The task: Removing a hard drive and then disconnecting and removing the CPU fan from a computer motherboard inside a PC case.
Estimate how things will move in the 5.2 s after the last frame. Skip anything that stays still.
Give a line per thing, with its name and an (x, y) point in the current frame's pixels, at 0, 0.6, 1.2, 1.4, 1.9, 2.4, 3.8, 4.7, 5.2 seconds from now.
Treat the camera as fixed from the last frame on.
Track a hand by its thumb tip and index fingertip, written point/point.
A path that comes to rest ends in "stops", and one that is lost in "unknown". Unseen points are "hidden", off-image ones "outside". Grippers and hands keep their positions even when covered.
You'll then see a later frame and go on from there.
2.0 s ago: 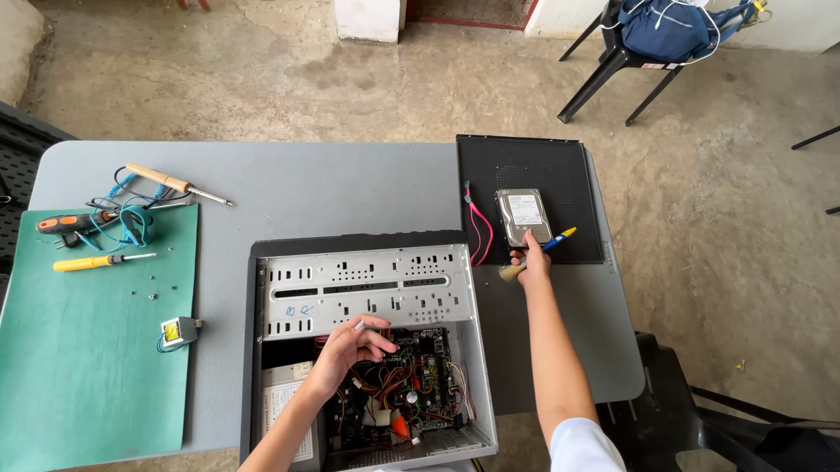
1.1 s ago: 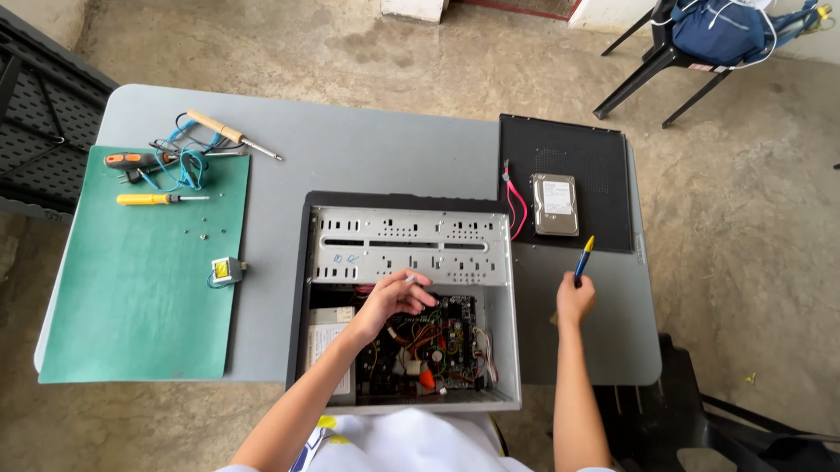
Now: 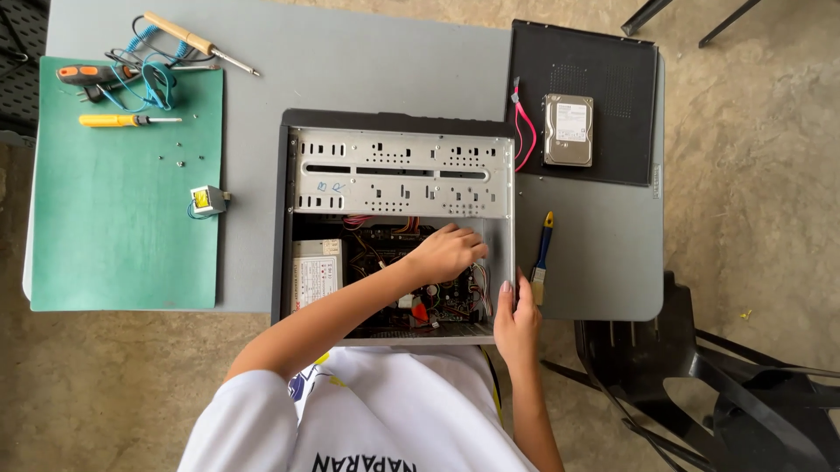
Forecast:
left hand: (479, 255)/(475, 253) (468, 257)/(472, 257) (470, 260)/(474, 261) (467, 258)/(474, 261) (465, 261)/(476, 265) (464, 261)/(474, 264) (469, 263)/(475, 267) (477, 274)/(475, 269) (472, 268)/(472, 264)

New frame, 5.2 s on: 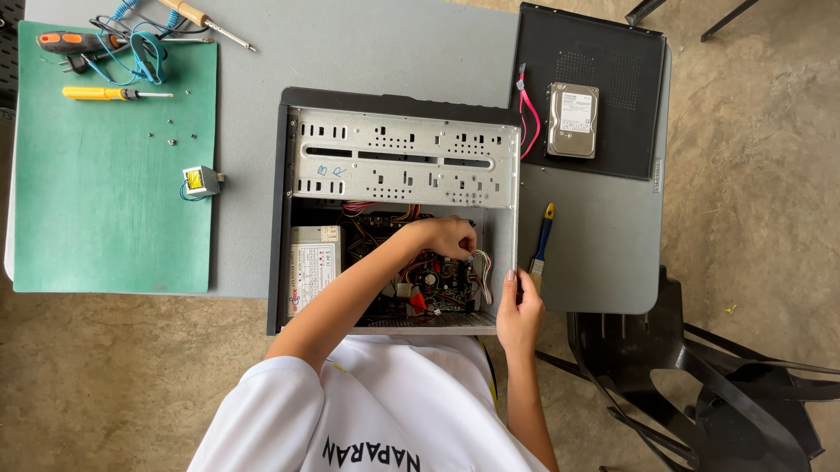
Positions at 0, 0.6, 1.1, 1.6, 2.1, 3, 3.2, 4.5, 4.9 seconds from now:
left hand: (469, 259)/(470, 254) (460, 269)/(467, 257) (471, 249)/(477, 242) (465, 237)/(468, 234) (455, 259)/(456, 257) (466, 273)/(476, 277) (467, 276)/(477, 279) (479, 278)/(476, 278) (479, 277)/(477, 279)

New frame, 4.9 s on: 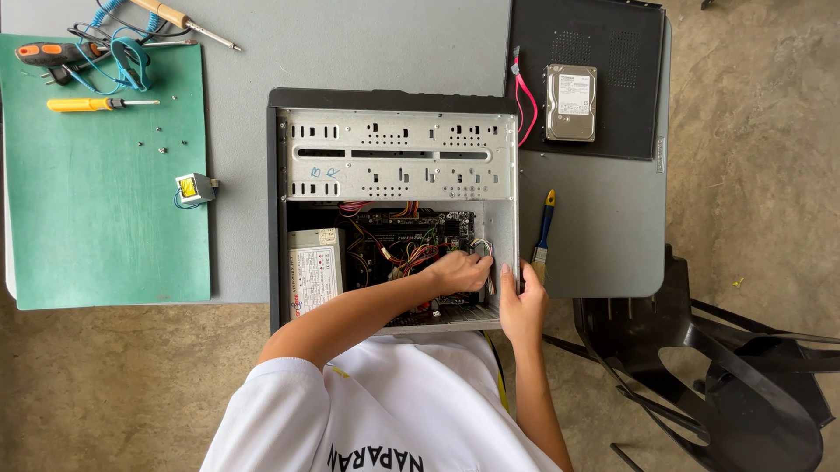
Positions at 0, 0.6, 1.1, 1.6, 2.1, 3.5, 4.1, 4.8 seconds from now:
left hand: (480, 269)/(478, 271) (481, 269)/(478, 272) (482, 269)/(479, 272) (481, 268)/(479, 271) (479, 266)/(479, 269) (472, 276)/(477, 276) (473, 273)/(480, 271) (467, 282)/(468, 275)

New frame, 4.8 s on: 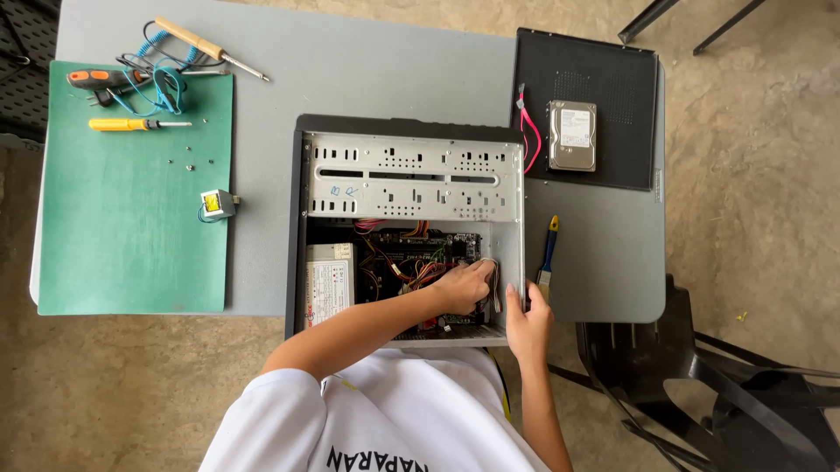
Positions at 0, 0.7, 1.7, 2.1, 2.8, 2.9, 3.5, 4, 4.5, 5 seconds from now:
left hand: (473, 303)/(474, 296) (475, 310)/(476, 301) (478, 307)/(478, 306) (480, 305)/(478, 306) (477, 306)/(479, 306) (476, 306)/(477, 304) (477, 302)/(477, 291) (480, 271)/(486, 267) (327, 232)/(335, 217) (317, 264)/(312, 240)
right hand: (510, 285)/(517, 278) (509, 284)/(514, 276) (510, 284)/(514, 277) (510, 285)/(514, 277) (511, 284)/(516, 276) (509, 284)/(516, 276) (509, 284)/(515, 277) (510, 285)/(515, 278) (504, 290)/(516, 281) (431, 312)/(427, 254)

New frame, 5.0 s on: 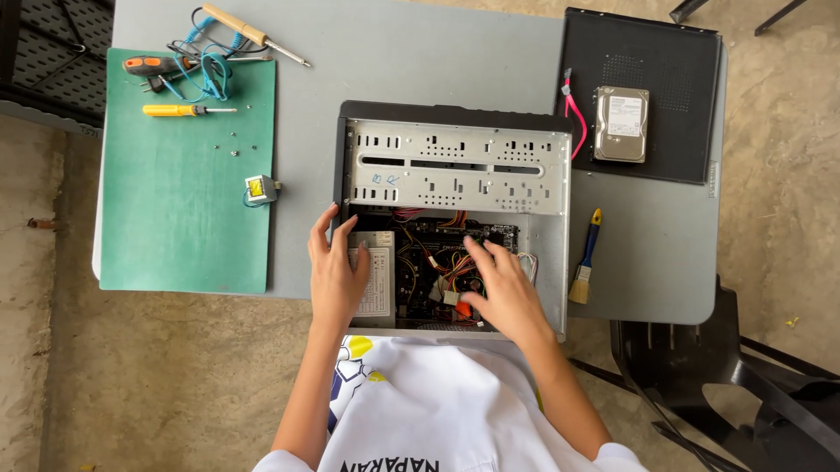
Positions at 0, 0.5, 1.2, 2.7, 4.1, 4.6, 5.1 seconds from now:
power cable bundle with orange and white connectors: (457, 300) (450, 297) (451, 262) (473, 255) stops
right hand: (470, 298)/(467, 240) (460, 284)/(449, 258) (464, 246)/(449, 239) (471, 304)/(467, 301) (471, 299)/(471, 301) stops

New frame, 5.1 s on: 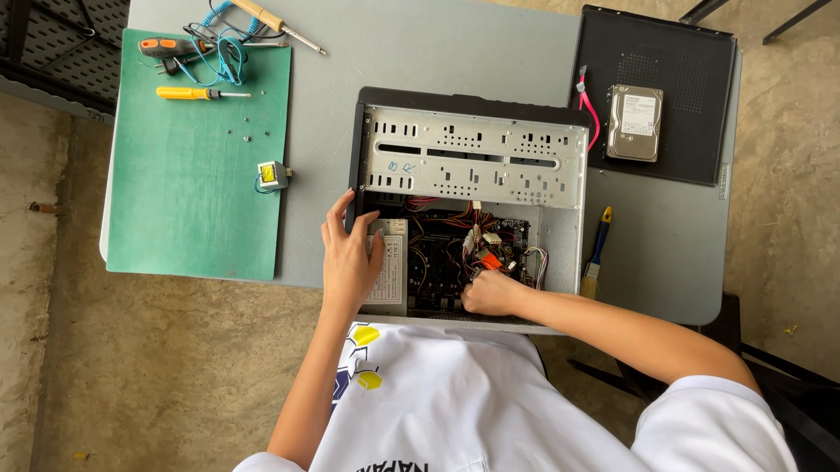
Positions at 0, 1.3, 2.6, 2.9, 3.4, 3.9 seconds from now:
fan cable with small white plug: hidden hidden (470, 269) (523, 219) hidden hidden
right hand: (474, 291)/(480, 299) (474, 288)/(482, 300) (477, 276)/(475, 272) (527, 226)/(524, 228) (434, 290)/(427, 281) (468, 287)/(466, 274)

